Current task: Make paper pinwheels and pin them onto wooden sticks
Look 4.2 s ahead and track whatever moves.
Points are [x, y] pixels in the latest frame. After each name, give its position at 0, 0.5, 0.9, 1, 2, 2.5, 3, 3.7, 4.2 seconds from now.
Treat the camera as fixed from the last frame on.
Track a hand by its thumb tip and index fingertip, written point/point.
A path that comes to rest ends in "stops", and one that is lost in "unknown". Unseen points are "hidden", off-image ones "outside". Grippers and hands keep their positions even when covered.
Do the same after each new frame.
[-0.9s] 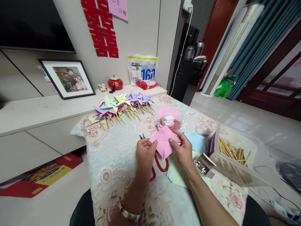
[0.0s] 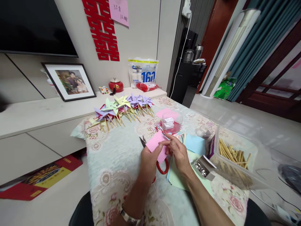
pink paper square: [159, 146] [154, 143] [152, 142] [152, 142] [155, 142] [159, 142] [159, 142] [159, 144] [161, 148]
left hand: [164, 143]/[163, 140] [157, 142]/[154, 139] [154, 142]/[151, 138] [154, 142]/[150, 138] [159, 143]/[157, 138] [160, 143]/[159, 140] [161, 144]/[161, 141] [163, 145]/[162, 142] [162, 148]/[158, 143]
right hand: [171, 140]/[165, 134] [160, 148]/[157, 147] [159, 151]/[152, 152] [159, 151]/[152, 152] [159, 149]/[159, 152] [161, 147]/[163, 151] [162, 147]/[164, 151] [163, 146]/[165, 150] [166, 144]/[171, 129]

